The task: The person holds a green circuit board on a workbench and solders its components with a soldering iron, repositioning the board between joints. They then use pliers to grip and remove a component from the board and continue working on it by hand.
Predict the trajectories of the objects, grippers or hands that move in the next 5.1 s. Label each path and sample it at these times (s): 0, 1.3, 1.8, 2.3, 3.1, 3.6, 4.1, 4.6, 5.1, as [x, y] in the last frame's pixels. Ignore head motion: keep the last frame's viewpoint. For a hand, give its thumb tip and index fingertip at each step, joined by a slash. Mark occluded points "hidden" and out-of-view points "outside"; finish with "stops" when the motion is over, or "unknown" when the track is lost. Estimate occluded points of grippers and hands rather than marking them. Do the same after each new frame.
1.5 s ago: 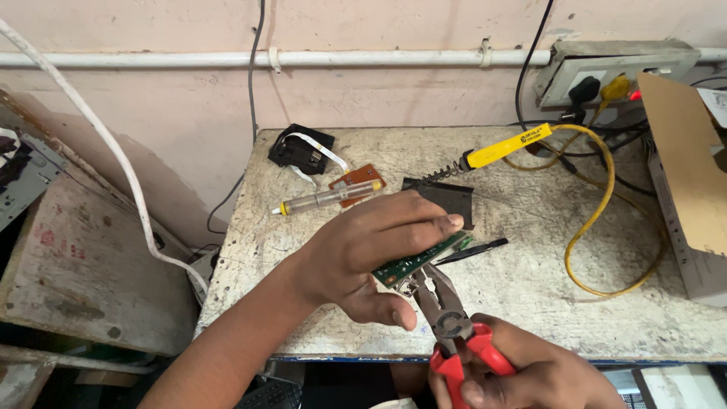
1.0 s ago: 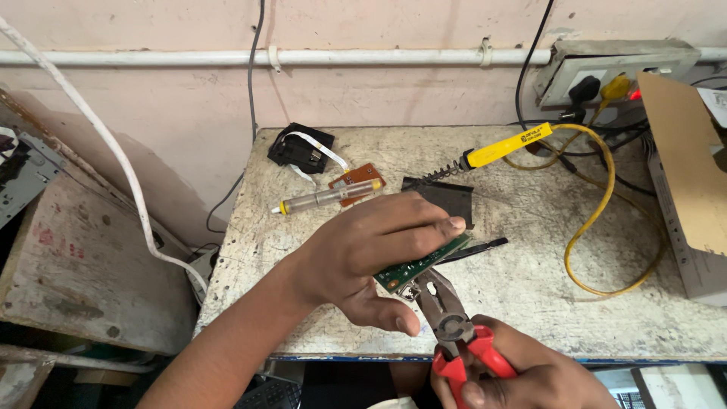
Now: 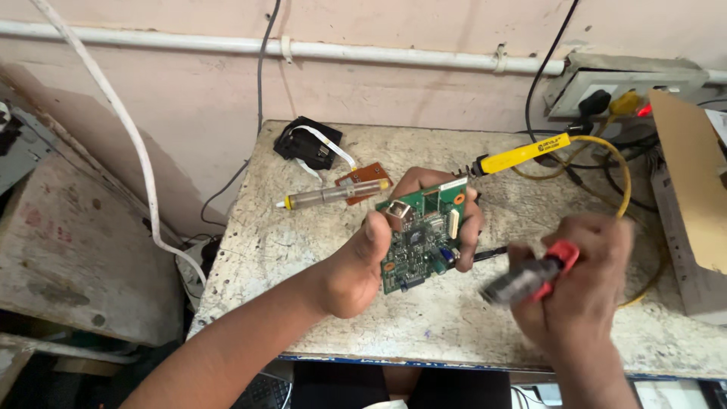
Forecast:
green circuit board: [420, 235] [429, 278] [467, 229] [412, 241] [413, 254] [416, 254] [418, 253] [418, 258] [406, 240]
red-handled pliers: [536, 275] [582, 250] [598, 228] [515, 262] [533, 218] [529, 219] [519, 219] [515, 219] [508, 229]
left hand: [371, 218]/[463, 211] [437, 236]/[466, 247] [414, 302]/[465, 160] [371, 254]/[459, 159] [391, 285]/[471, 181] [398, 281]/[466, 177] [410, 288]/[464, 180] [415, 300]/[466, 185] [374, 258]/[456, 168]
right hand: [520, 242]/[563, 237] [501, 241]/[492, 228] [516, 224]/[513, 218] [501, 207]/[517, 211] [533, 186]/[575, 186] [526, 193]/[565, 186] [526, 193]/[553, 190] [530, 199]/[550, 194] [511, 201]/[541, 200]

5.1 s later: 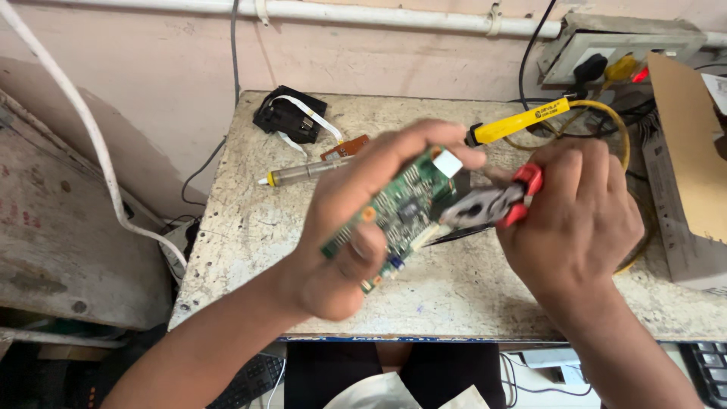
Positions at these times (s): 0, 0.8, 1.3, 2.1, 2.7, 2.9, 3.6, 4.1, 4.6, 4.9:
green circuit board: [400, 214] [366, 252] [377, 251] [380, 229] [380, 233] [408, 222] [444, 233] [445, 235] stops
red-handled pliers: [509, 200] [407, 290] [410, 294] [433, 285] stops
black tweezers: [463, 233] [463, 233] [463, 233] [471, 226] [476, 221] [522, 212] [528, 221] [527, 232] [528, 246] [527, 247]
left hand: [363, 235]/[456, 130] [243, 288]/[448, 156] [262, 286]/[458, 163] [297, 256]/[452, 138] [319, 281]/[454, 152] [375, 250]/[480, 140] [432, 259]/[500, 171] [431, 251]/[504, 174] [422, 243]/[504, 187] [427, 250]/[504, 183]
right hand: [510, 170]/[544, 168] [398, 310]/[394, 274] [404, 327]/[403, 280] [470, 235]/[456, 200] [482, 230]/[479, 204] [524, 207]/[548, 201] [528, 209]/[532, 222] [528, 205]/[530, 209] [516, 215]/[525, 223] [519, 216]/[529, 228]

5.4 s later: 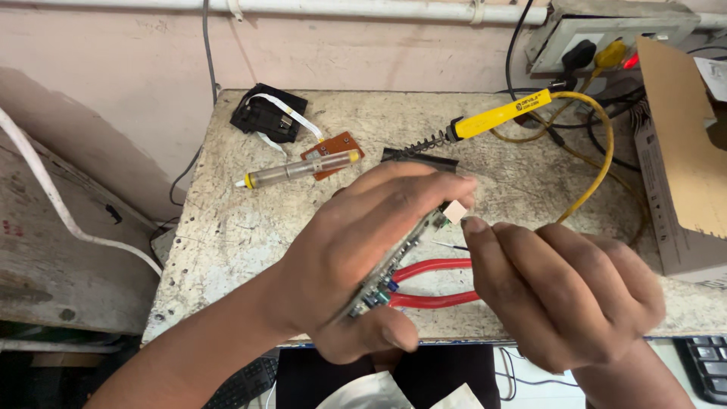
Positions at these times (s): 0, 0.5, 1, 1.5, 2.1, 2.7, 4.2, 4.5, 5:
green circuit board: [400, 257] [402, 237] [412, 233] [421, 263] [457, 259] [439, 273] [426, 250] [426, 248] [416, 234]
black tweezers: [466, 247] [479, 211] [495, 214] [492, 211] hidden hidden [488, 256] [486, 256] [473, 243]
left hand: [407, 348]/[451, 182] [451, 352]/[392, 146] [391, 330]/[401, 103] [455, 389]/[388, 161] outside/[393, 163] [434, 274]/[432, 236] [439, 257]/[434, 231] [440, 256]/[435, 229] [435, 239]/[424, 217]
right hand: [489, 228]/[484, 231] [469, 197]/[463, 186] [476, 225]/[460, 208] [460, 211]/[475, 198] [460, 220]/[486, 205] [443, 235]/[471, 213] [492, 245]/[502, 252] [499, 248]/[498, 254] [500, 234]/[482, 225]

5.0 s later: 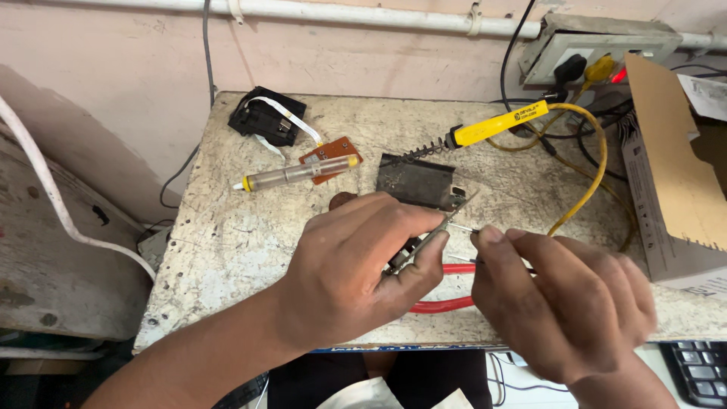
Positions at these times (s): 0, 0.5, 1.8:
green circuit board: [427, 239] [424, 227] [429, 213]
black tweezers: [482, 248] [474, 227] [466, 223]
left hand: [445, 243]/[437, 222] [436, 232]/[432, 205] [442, 224]/[431, 200]
right hand: [507, 240]/[490, 230] [486, 212]/[479, 211] [493, 218]/[472, 204]

